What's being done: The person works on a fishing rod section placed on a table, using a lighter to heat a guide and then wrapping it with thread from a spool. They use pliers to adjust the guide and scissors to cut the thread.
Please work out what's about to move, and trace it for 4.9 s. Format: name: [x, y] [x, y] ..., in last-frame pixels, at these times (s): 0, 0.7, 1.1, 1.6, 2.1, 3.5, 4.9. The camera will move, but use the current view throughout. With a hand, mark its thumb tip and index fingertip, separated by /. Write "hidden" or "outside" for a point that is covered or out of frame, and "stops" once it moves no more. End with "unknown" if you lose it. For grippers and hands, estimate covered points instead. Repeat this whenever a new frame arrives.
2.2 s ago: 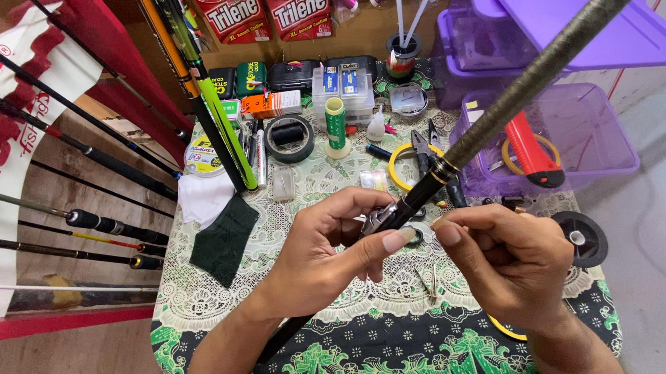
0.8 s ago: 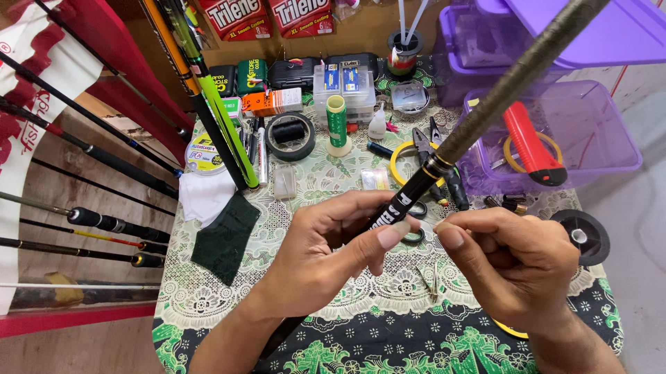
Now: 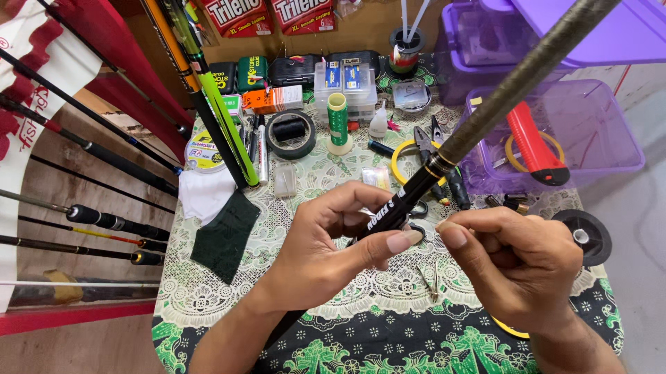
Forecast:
black and olive fishing rod section: [423, 182] [423, 183] [424, 186] [428, 188] [429, 192] [441, 197] [445, 213]
left hand: [408, 241]/[401, 215] [413, 251]/[396, 211] [408, 249]/[394, 214] [409, 252]/[406, 218] [415, 256]/[396, 217] [426, 249]/[403, 216] [412, 243]/[436, 255]
right hand: [450, 230]/[445, 231] [445, 230]/[445, 230] [444, 232]/[443, 234] [444, 232]/[443, 232] [445, 232]/[444, 235] [462, 246]/[463, 250] [460, 261]/[463, 265]

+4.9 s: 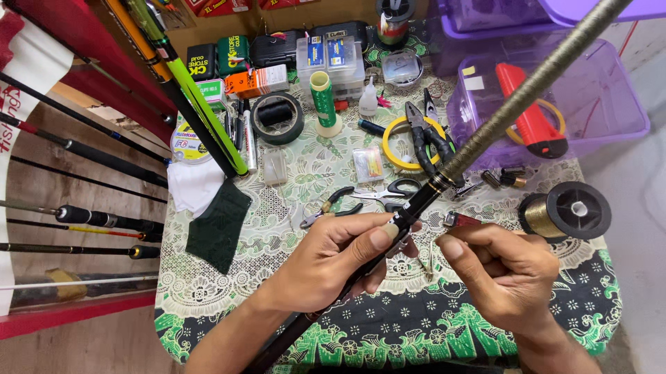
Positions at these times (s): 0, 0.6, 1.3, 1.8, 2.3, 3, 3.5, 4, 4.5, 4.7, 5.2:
black and olive fishing rod section: [425, 197] [420, 199] [426, 200] [429, 202] [429, 208] [406, 212] [400, 222] [404, 265] [388, 274] [394, 270] [430, 268]
metal nail clipper: [426, 264] [426, 264] [426, 264] [426, 264] [426, 264] [426, 264] [426, 264] [426, 264] [434, 262] [438, 261] [490, 307]
left hand: [389, 231]/[418, 241] [412, 261]/[388, 223] [399, 252]/[410, 231] [411, 267]/[398, 222] [395, 260]/[403, 231] [394, 243]/[384, 256] [387, 251]/[380, 262] [384, 294]/[379, 279] [370, 299]/[349, 288] [379, 295]/[351, 290] [406, 289]/[369, 289]
right hand: [446, 244]/[450, 247] [447, 246]/[445, 247] [446, 245]/[447, 248] [445, 245]/[447, 246] [443, 248]/[441, 249] [421, 252]/[423, 256] [427, 255]/[432, 253] [434, 291]/[417, 263] [415, 267]/[426, 267] [434, 279]/[440, 282] [473, 343]/[544, 298]

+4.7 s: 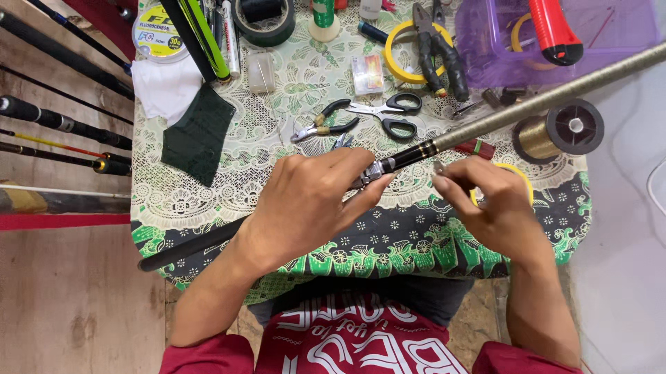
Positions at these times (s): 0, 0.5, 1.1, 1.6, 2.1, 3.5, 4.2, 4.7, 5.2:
black and olive fishing rod section: [410, 156] [455, 145] [463, 127] [461, 128] [456, 123] [457, 128] [456, 126] [451, 116] [433, 95]
metal nail clipper: [439, 169] [502, 194] [482, 162] [480, 161] [478, 157] [472, 165] [465, 168] [527, 172] [486, 174]
left hand: [391, 182]/[361, 180] [425, 170]/[385, 170] [437, 154]/[400, 147] [432, 159]/[398, 149] [434, 144]/[398, 145] [430, 154]/[391, 146] [428, 152]/[390, 143] [423, 142]/[382, 140] [407, 125]/[380, 114]
right hand: [438, 182]/[443, 186] [491, 218]/[572, 170] [464, 182]/[534, 151] [461, 178]/[531, 145] [465, 174]/[529, 141] [453, 182]/[517, 149] [450, 186]/[507, 157] [515, 184]/[584, 169] [437, 169]/[444, 161]

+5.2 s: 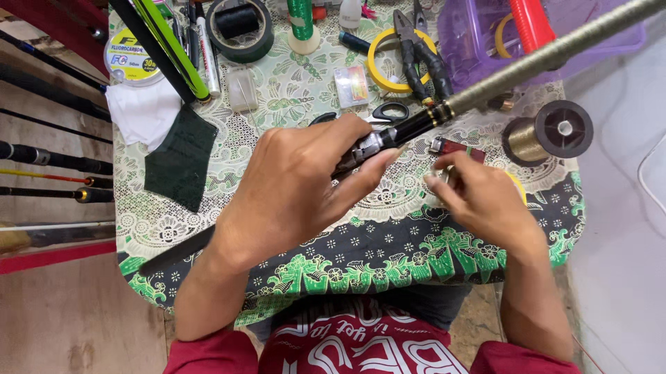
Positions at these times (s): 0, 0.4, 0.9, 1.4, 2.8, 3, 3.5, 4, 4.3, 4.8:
black and olive fishing rod section: [415, 126] [374, 156] [348, 196] [362, 201] [370, 202] [371, 206] [367, 208] [357, 202] [317, 199] [280, 210]
metal nail clipper: [472, 192] [449, 191] [429, 189] stops
left hand: [391, 158]/[362, 147] [361, 190]/[341, 166] [345, 226]/[333, 212] [376, 243]/[356, 223] [363, 234]/[354, 219] [365, 238]/[361, 227] [360, 240]/[359, 230] [348, 236]/[350, 227] [324, 233]/[305, 220] [295, 244]/[270, 235]
right hand: [427, 183]/[434, 172] [413, 185]/[415, 177] [378, 236]/[360, 214] [409, 221]/[409, 223] [416, 226]/[415, 226] [416, 228]/[415, 228] [415, 231]/[416, 235] [419, 238]/[417, 243] [483, 236]/[475, 212] [504, 207]/[501, 198]

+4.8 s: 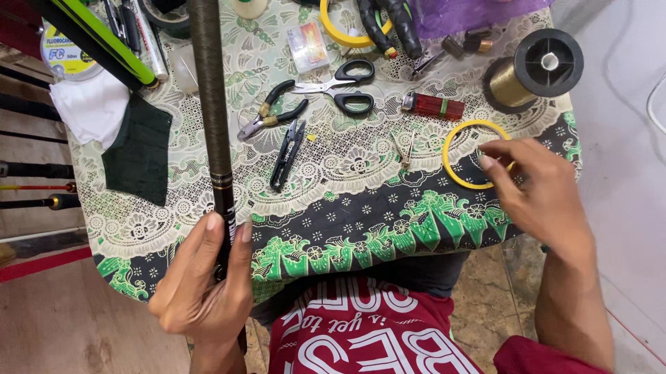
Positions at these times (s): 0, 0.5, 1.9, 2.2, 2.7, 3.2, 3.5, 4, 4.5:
right hand: [483, 159]/[480, 150] [450, 132]/[457, 143] [388, 175]/[390, 180] [390, 176]/[397, 167] [398, 180]/[401, 175] [403, 182]/[405, 178] [400, 180]/[403, 178] [401, 175]/[404, 171] [407, 179]/[410, 179]

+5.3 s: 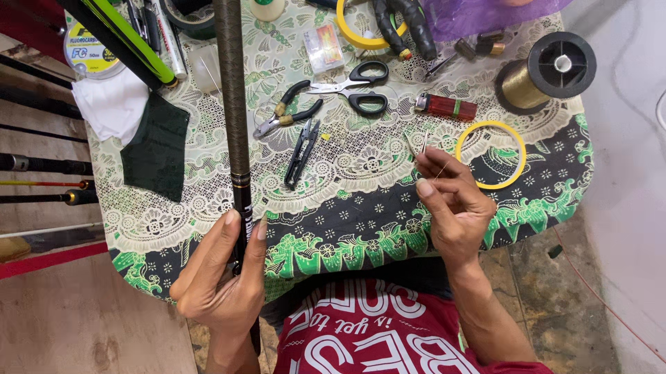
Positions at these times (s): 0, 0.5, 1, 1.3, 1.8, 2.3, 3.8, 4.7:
black and olive fishing rod section: [241, 191] [234, 197] [217, 213] [219, 213] [240, 207] [253, 210] [316, 174] [311, 150]
black spool of gold thread: [545, 73] [545, 73] [535, 82] [532, 84] [530, 86] [523, 92] [527, 81] [527, 81]
left hand: [260, 229]/[228, 218] [252, 231]/[221, 223] [237, 247]/[203, 240] [239, 243]/[205, 238] [257, 241]/[227, 231] [270, 240]/[241, 231] [293, 226]/[306, 200] [291, 197]/[305, 180]
right hand: [423, 185]/[422, 183] [394, 214]/[382, 215] [381, 237]/[367, 236] [363, 263]/[349, 266] [353, 290]/[340, 296] [345, 320]/[324, 312] [313, 317]/[295, 301] [406, 131]/[414, 139]

